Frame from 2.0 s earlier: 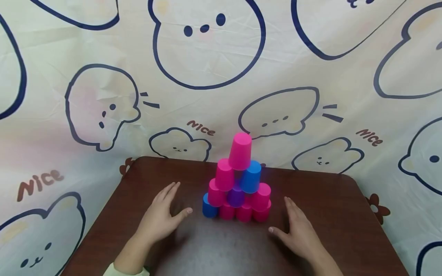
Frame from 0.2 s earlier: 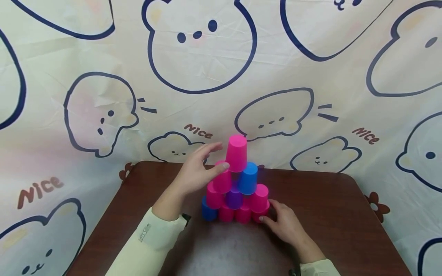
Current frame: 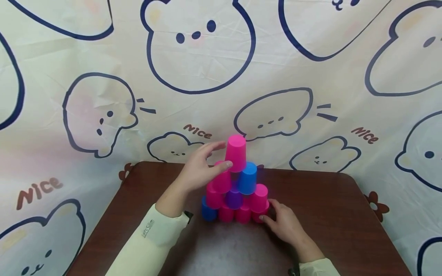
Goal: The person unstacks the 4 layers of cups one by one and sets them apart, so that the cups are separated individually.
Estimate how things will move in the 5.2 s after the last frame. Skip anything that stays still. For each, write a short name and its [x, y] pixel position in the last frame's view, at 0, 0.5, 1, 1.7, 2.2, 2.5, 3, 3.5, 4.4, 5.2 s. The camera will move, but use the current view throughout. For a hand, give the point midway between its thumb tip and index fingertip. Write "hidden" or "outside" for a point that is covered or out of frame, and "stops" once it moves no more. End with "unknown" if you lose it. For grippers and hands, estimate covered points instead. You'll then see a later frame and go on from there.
pink plastic cup: [235, 153] [236, 153] [236, 152] [221, 149] [208, 147] [200, 147] [189, 152] [180, 159] [166, 172] [158, 180]
left hand: [224, 153] [230, 152] [230, 153] [216, 149] [202, 146] [195, 147] [184, 153] [175, 159] [160, 173] [151, 180]

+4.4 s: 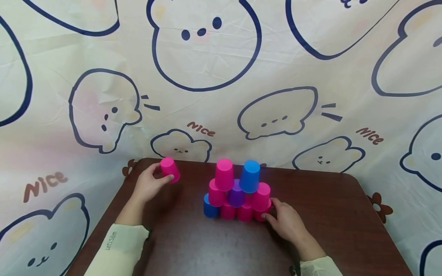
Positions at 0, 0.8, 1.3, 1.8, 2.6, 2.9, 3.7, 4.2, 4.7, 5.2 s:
pink plastic cup: [170, 169] [162, 177] [159, 179] stops
left hand: [163, 170] [154, 177] [152, 179] [150, 182] [157, 169] [165, 165] [191, 168] [205, 168] [214, 171] [219, 172]

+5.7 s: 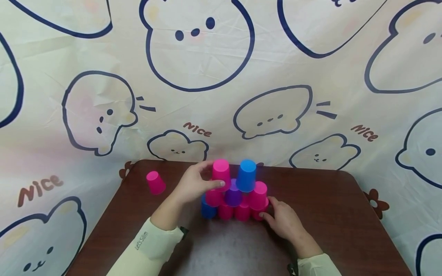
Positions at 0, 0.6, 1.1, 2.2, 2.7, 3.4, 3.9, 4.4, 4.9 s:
pink plastic cup: [221, 175] [219, 174] [214, 172] [201, 171] [191, 170] [183, 176] [177, 181] [172, 186] [163, 192]
left hand: [217, 173] [214, 172] [208, 170] [196, 168] [186, 168] [177, 174] [171, 179] [165, 184] [157, 190]

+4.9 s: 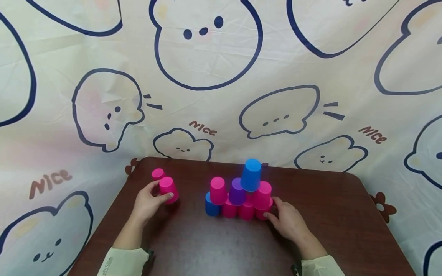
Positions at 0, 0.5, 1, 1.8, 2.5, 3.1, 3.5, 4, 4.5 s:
pink plastic cup: [168, 189] [161, 192] [154, 192] [144, 191] [144, 192] [147, 195] stops
left hand: [162, 187] [153, 189] unknown

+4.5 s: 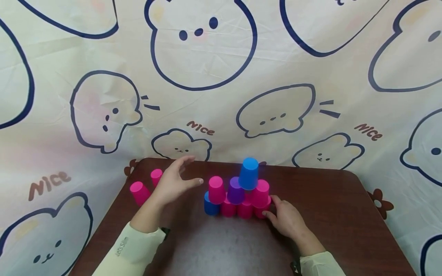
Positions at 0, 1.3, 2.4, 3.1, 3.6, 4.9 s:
blue plastic cup: [249, 173] [249, 173] [249, 174] [240, 170] [223, 165] [180, 168]
left hand: [194, 169] [231, 171] [245, 170] [235, 167] [216, 163] [172, 166]

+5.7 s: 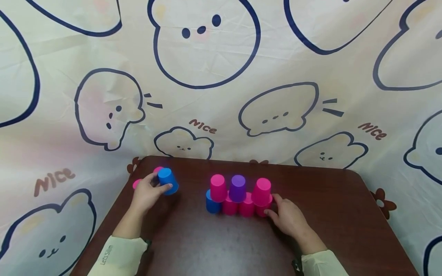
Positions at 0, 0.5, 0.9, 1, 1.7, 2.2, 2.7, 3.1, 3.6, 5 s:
blue plastic cup: [168, 181] [163, 186] [162, 188] stops
pink plastic cup: [218, 188] [218, 188] [218, 188] [218, 188] [218, 188] [218, 188] [218, 188] [218, 186] [212, 187] [172, 193]
left hand: [160, 178] [155, 184] [154, 187] [155, 187] [154, 179] [200, 178] [214, 182] [214, 183] [208, 183] [167, 187]

